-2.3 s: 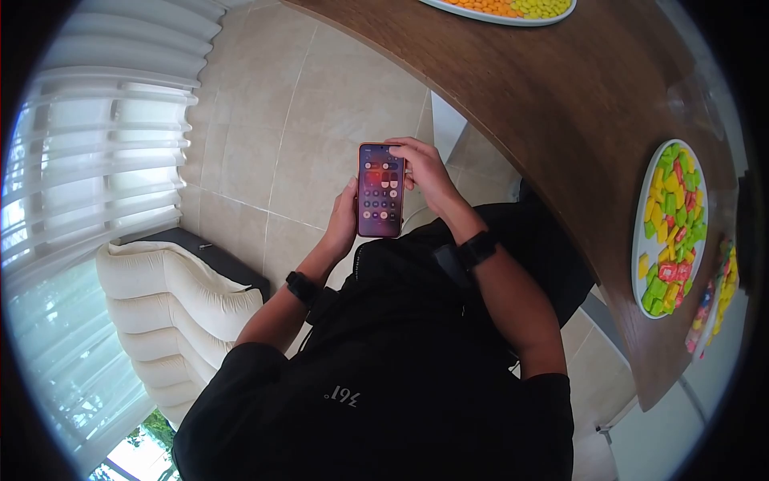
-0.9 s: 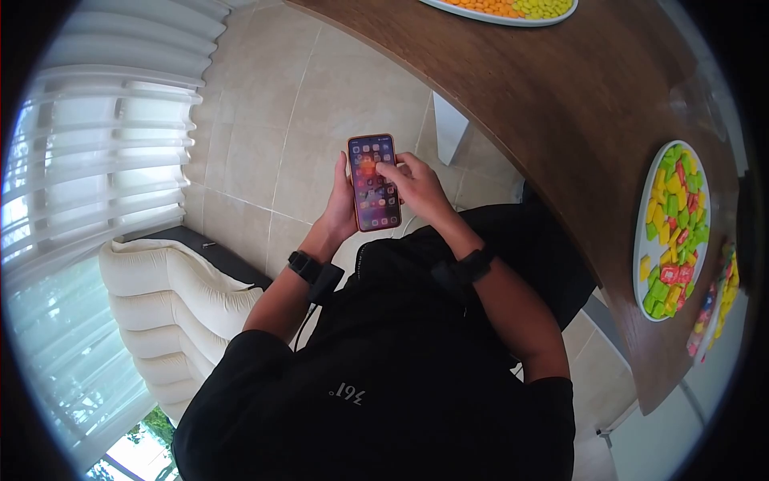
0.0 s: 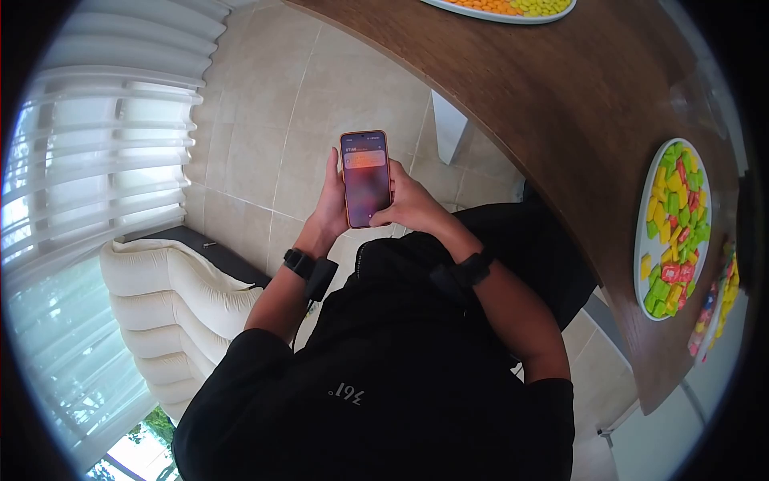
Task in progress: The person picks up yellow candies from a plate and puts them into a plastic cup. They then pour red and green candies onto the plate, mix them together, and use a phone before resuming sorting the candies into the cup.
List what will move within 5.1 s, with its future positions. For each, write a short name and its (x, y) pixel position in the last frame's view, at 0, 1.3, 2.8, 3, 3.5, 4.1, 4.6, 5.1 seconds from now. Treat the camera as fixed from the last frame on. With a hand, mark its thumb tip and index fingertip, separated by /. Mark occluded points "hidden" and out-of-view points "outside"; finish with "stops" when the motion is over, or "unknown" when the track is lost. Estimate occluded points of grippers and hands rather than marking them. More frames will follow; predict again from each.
smartphone in an orange case: (367, 179) (365, 183) hidden hidden hidden (356, 263) (371, 250) hidden
left hand: (331, 148)/(384, 158) (332, 152)/(382, 159) (361, 221)/(368, 210) (389, 237)/(390, 223) (448, 266)/(434, 248) (315, 224)/(391, 234) (324, 202)/(409, 221) (439, 287)/(467, 263)
right hand: (370, 218)/(373, 167) (369, 205)/(382, 159) (491, 205)/(481, 205) (525, 220)/(509, 223) (548, 240)/(536, 236) (560, 255)/(550, 248) (563, 256)/(554, 248) (559, 253)/(547, 248)

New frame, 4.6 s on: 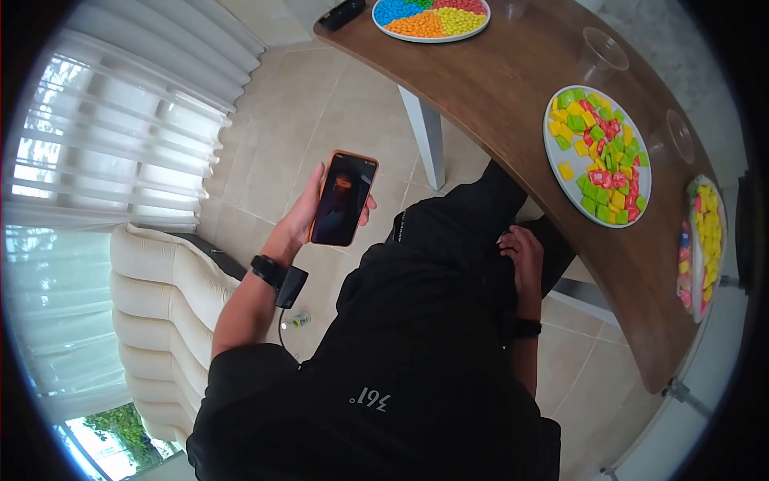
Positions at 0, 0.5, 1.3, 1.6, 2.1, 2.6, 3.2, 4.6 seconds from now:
left hand: (315, 158)/(371, 181) (400, 245)/(422, 226) (399, 203)/(396, 209) (407, 205)/(405, 212) (421, 208)/(432, 199) (422, 209)/(423, 205) (411, 200)/(414, 204) (419, 208)/(418, 208)
right hand: (517, 229)/(509, 227) (508, 223)/(500, 223) (521, 222)/(509, 222) (520, 229)/(509, 227) (517, 232)/(508, 230) (506, 224)/(499, 222) (445, 178)/(448, 180) (399, 189)/(406, 186)

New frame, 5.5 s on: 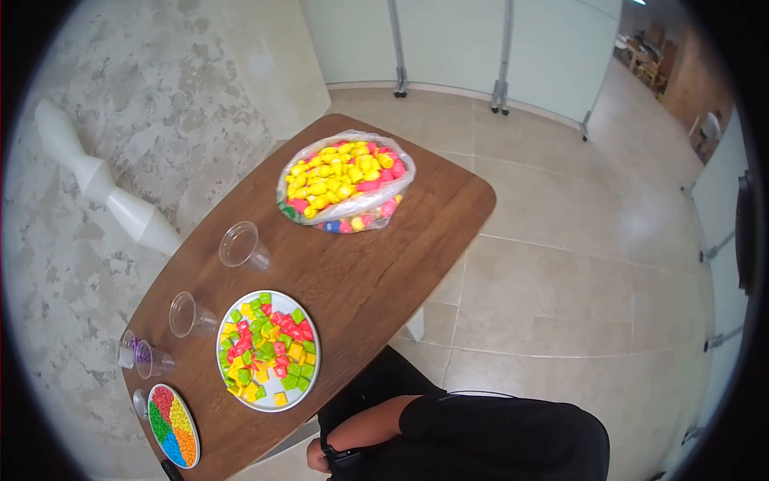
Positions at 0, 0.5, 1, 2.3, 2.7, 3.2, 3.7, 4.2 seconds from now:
left hand: (343, 479)/(343, 472) outside unknown
right hand: (339, 467)/(336, 462) (322, 461)/(319, 459) unknown

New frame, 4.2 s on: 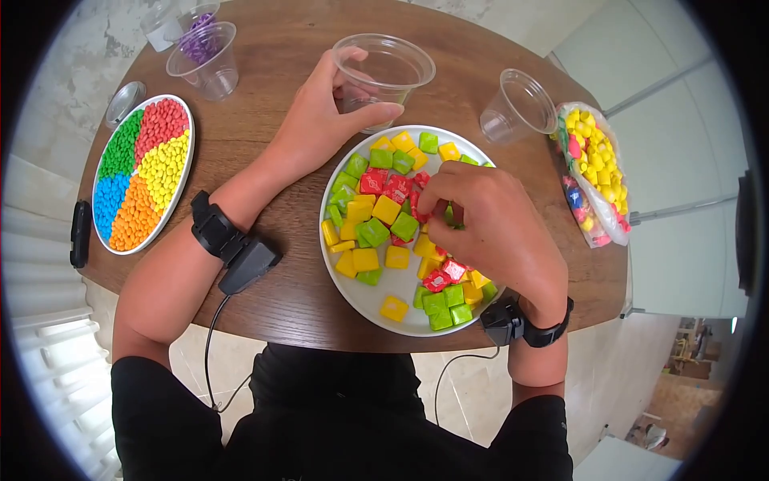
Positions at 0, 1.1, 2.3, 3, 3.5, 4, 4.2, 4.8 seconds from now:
green wrapped square candy: hidden hidden hidden hidden (420, 214) (420, 214) (422, 208) (429, 180)
right hand: (431, 230)/(431, 204) (398, 233)/(395, 197) (372, 275)/(373, 242) (393, 227)/(409, 225) (433, 198)/(430, 191) (431, 205)/(434, 194) (432, 215)/(436, 201) (422, 202)/(435, 184)

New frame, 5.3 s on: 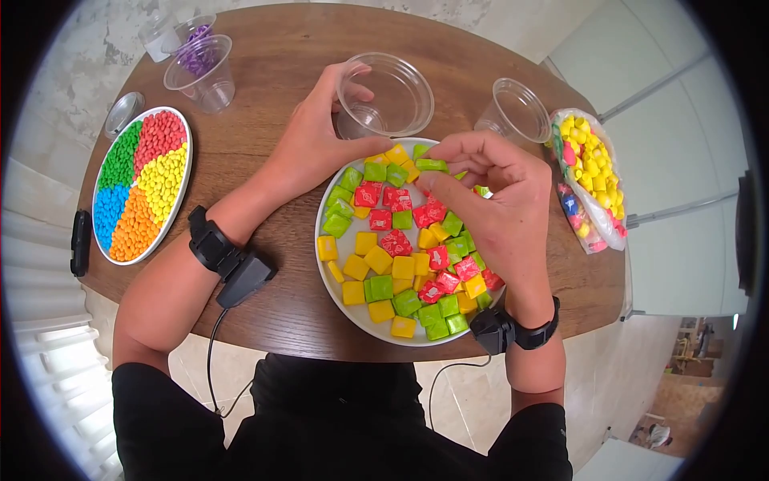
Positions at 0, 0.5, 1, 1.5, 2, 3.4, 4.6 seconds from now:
green wrapped square candy: (431, 165) (443, 152) (468, 121) (542, 59) (560, 44) (444, 64) (416, 88)
right hand: (427, 181)/(430, 157) (442, 165)/(443, 149) (476, 148)/(460, 130) (520, 136)/(537, 73) (468, 158)/(558, 54) (416, 198)/(454, 76) (408, 214)/(423, 103)

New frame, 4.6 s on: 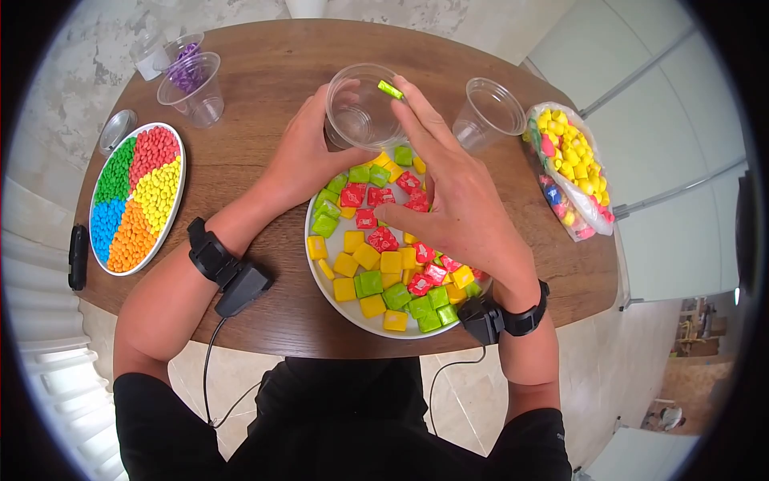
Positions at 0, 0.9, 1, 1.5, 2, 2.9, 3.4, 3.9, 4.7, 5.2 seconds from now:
clear plastic cup: (365, 109) (368, 111) (368, 111) (368, 111) (368, 111) (372, 108) (372, 105) (322, 92) (316, 89) (330, 91)
green wrapped square candy: (390, 90) (460, 40) (443, 46) (374, 110) (397, 83) (411, 83) (384, 119) (393, 118) (412, 88) (401, 109)
left hand: (366, 154)/(354, 83) (369, 153)/(353, 84) (364, 154)/(354, 83) (364, 154)/(355, 82) (363, 154)/(356, 82) (378, 153)/(353, 85) (376, 154)/(355, 85) (329, 123)/(325, 73) (322, 114)/(321, 75) (336, 127)/(331, 75)
right hand: (391, 208)/(398, 104) (405, 174)/(459, 47) (403, 179)/(447, 52) (380, 221)/(390, 125) (385, 205)/(399, 110) (411, 172)/(418, 92) (398, 182)/(394, 128) (389, 172)/(398, 156) (392, 167)/(401, 144) (387, 171)/(398, 149)

